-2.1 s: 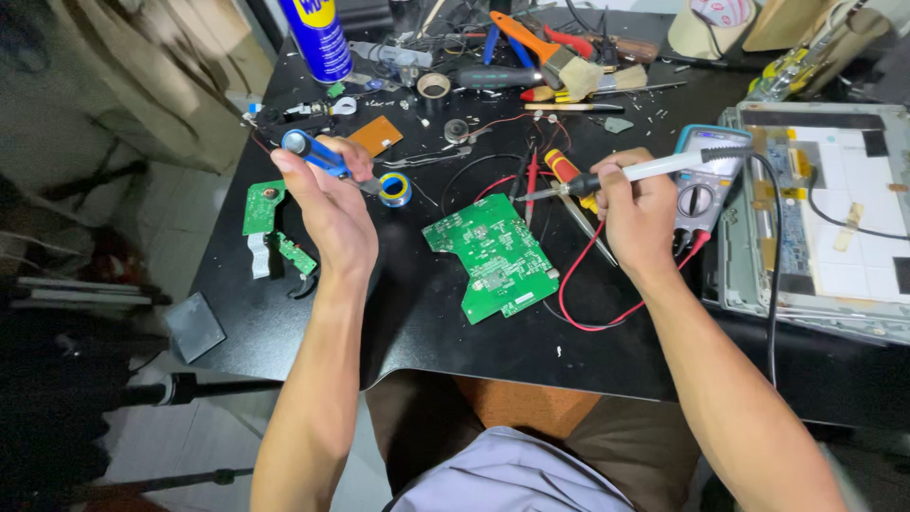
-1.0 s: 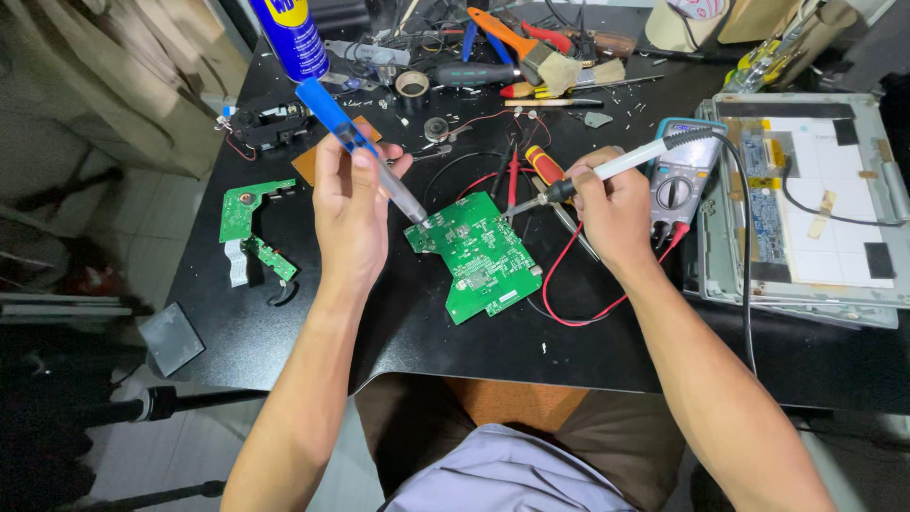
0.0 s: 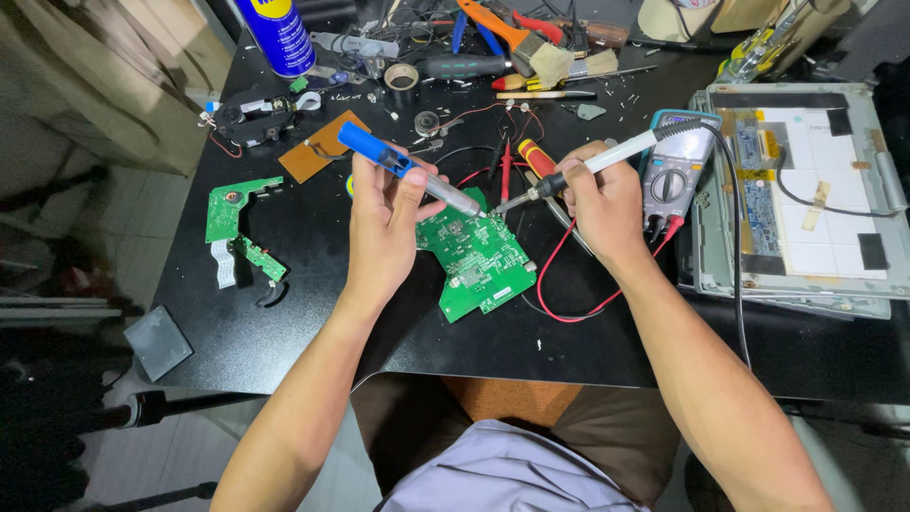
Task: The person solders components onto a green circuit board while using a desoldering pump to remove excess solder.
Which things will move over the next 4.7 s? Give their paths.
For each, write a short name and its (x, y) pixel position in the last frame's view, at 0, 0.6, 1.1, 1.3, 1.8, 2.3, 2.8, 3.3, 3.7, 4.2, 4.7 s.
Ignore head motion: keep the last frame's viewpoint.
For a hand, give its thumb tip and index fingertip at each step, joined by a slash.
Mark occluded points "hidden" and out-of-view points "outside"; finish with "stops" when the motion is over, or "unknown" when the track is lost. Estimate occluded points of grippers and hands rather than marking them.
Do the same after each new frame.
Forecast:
blue and silver desoldering pump: (409, 171) (410, 173) (443, 174) (415, 174) (266, 166) (258, 179) (326, 183) (315, 216) stops
white and black soldering iron: (597, 164) (598, 163) (598, 161) (604, 161) (570, 170) (565, 176) (585, 164) (593, 162) (606, 156) (571, 190) (575, 183)
blue and yellow solder wire spool: (351, 185) (351, 185) (351, 185) (351, 185) (351, 185) (351, 185) (351, 185) (366, 192) (384, 178) (496, 179) (477, 178)
left hand: (417, 170)/(407, 157) (418, 172)/(409, 159) (465, 184)/(446, 171) (433, 173)/(415, 152) (232, 148)/(289, 167) (242, 151)/(277, 163) (347, 185)/(318, 157) (385, 203)/(364, 176) (397, 193)/(379, 148) (500, 200)/(501, 148) (483, 197)/(487, 147)
right hand: (570, 164)/(561, 173) (569, 166)/(559, 173) (571, 165)/(563, 172) (577, 157)/(568, 164) (546, 167)/(540, 145) (539, 175)/(535, 152) (559, 163)/(561, 144) (567, 159)/(566, 145) (584, 151)/(579, 138) (511, 205)/(539, 172) (525, 191)/(551, 172)

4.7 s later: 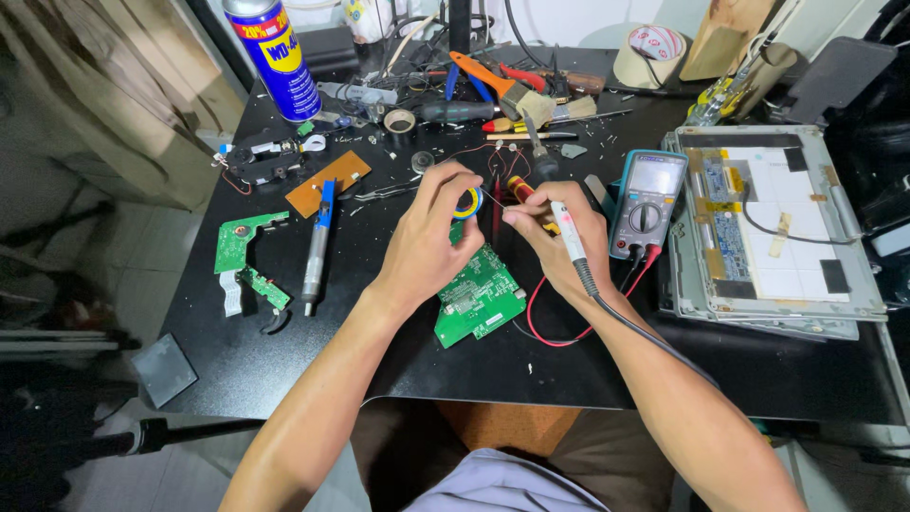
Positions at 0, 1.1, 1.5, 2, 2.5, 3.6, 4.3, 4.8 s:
white and black soldering iron: (557, 209) (613, 184) (593, 189) (578, 194) stops
blue and yellow solder wire spool: (465, 202) (387, 209) (394, 211) (399, 212) (403, 213) stops
left hand: (473, 223)/(476, 177) (424, 215)/(419, 209) (431, 223)/(427, 211) (436, 224)/(432, 210) stops
right hand: (513, 218)/(535, 200) (603, 167)/(580, 167) (578, 173)/(573, 184) (563, 181)/(559, 191) (556, 182)/(553, 194) stops

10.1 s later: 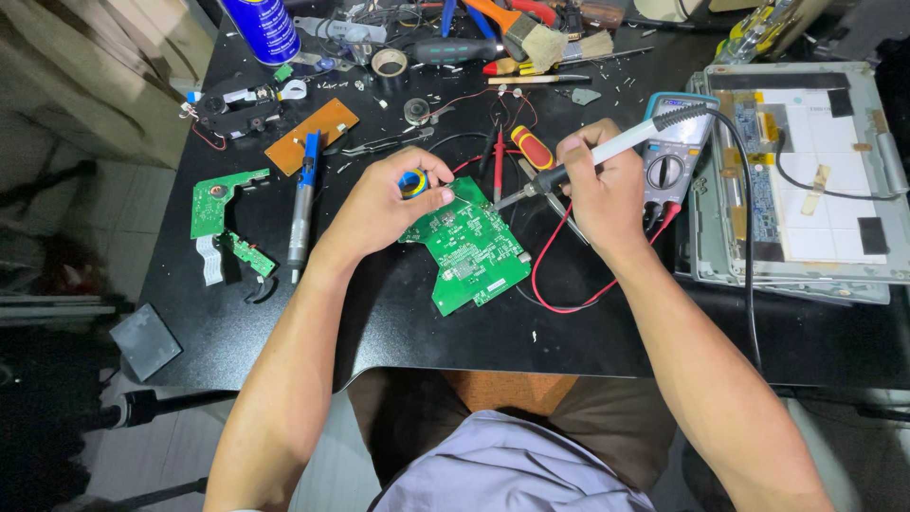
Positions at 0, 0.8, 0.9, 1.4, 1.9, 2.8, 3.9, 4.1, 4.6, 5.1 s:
white and black soldering iron: (597, 154) (598, 153) (597, 153) (603, 151) (599, 153) (598, 152) (597, 152) (597, 152) (629, 141) (606, 127)
blue and yellow solder wire spool: (411, 182) (414, 183) (414, 183) (410, 180) (414, 182) (416, 183) (412, 182) (410, 182) (380, 172) (386, 141)
left hand: (451, 200)/(446, 184) (453, 199)/(446, 184) (454, 201)/(447, 185) (450, 196)/(444, 179) (453, 198)/(447, 181) (455, 200)/(449, 182) (452, 196)/(446, 178) (452, 196)/(446, 179) (402, 169)/(404, 160) (461, 197)/(443, 175)
right hand: (570, 142)/(569, 153) (568, 143)/(569, 153) (568, 141)/(569, 153) (579, 134)/(578, 148) (571, 138)/(574, 152) (569, 139)/(572, 152) (570, 136)/(571, 152) (571, 137)/(570, 151) (611, 126)/(592, 114) (584, 124)/(581, 97)

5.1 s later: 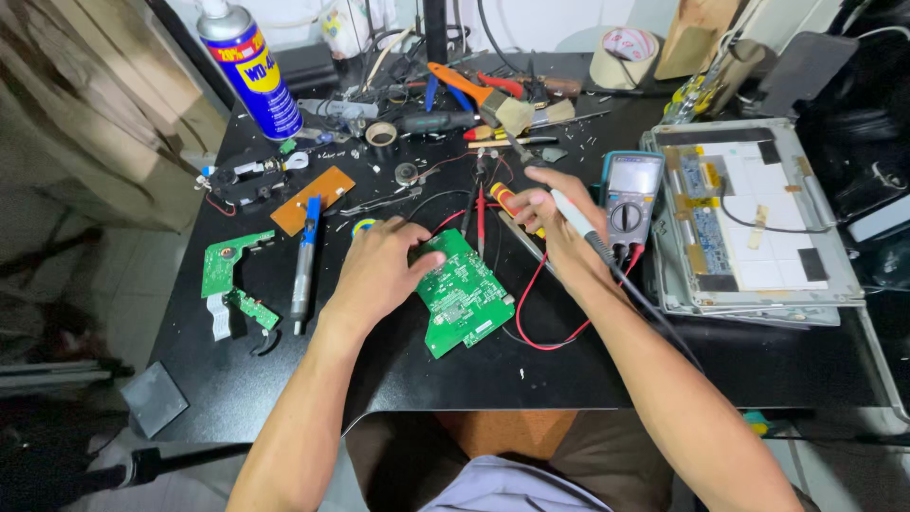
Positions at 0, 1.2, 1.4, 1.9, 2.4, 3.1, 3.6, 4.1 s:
white and black soldering iron: (556, 198) outside outside outside outside outside outside outside
large green circuit board: (458, 292) (543, 21) (550, 23) (556, 31) (554, 45) outside outside (507, 10)
left hand: (440, 260)/(424, 243) (442, 4)/outside (455, 23)/outside (460, 42)/outside (455, 58)/(444, 3) (452, 43)/(442, 24) (426, 40)/(413, 39) (413, 27)/outside
right hand: (537, 196)/(533, 174) outside outside outside outside outside (635, 3)/outside outside

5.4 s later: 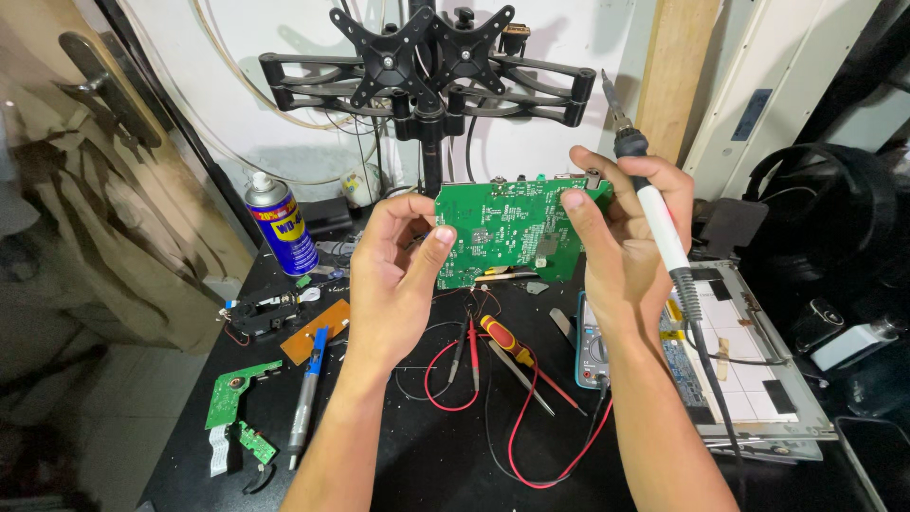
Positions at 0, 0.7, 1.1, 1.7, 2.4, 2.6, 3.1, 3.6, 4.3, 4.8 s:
large green circuit board: (512, 232) (478, 187) (472, 194) (473, 192) (492, 213) (492, 224) (495, 223) (500, 226) (485, 227) (490, 210)
left hand: (450, 231)/(440, 210) (443, 243)/(445, 259) (435, 241)/(436, 254) (438, 246)/(449, 267) (417, 220)/(397, 211) (426, 222)/(411, 205) (431, 224)/(418, 203) (437, 225)/(423, 204) (413, 218)/(400, 193) (418, 222)/(401, 212)
right hand: (571, 198)/(628, 164) (569, 207)/(614, 179) (569, 207)/(621, 175) (574, 210)/(628, 185) (572, 208)/(626, 191) (578, 202)/(625, 180) (569, 204)/(618, 177) (567, 199)/(616, 175) (587, 201)/(607, 182) (583, 197)/(616, 176)

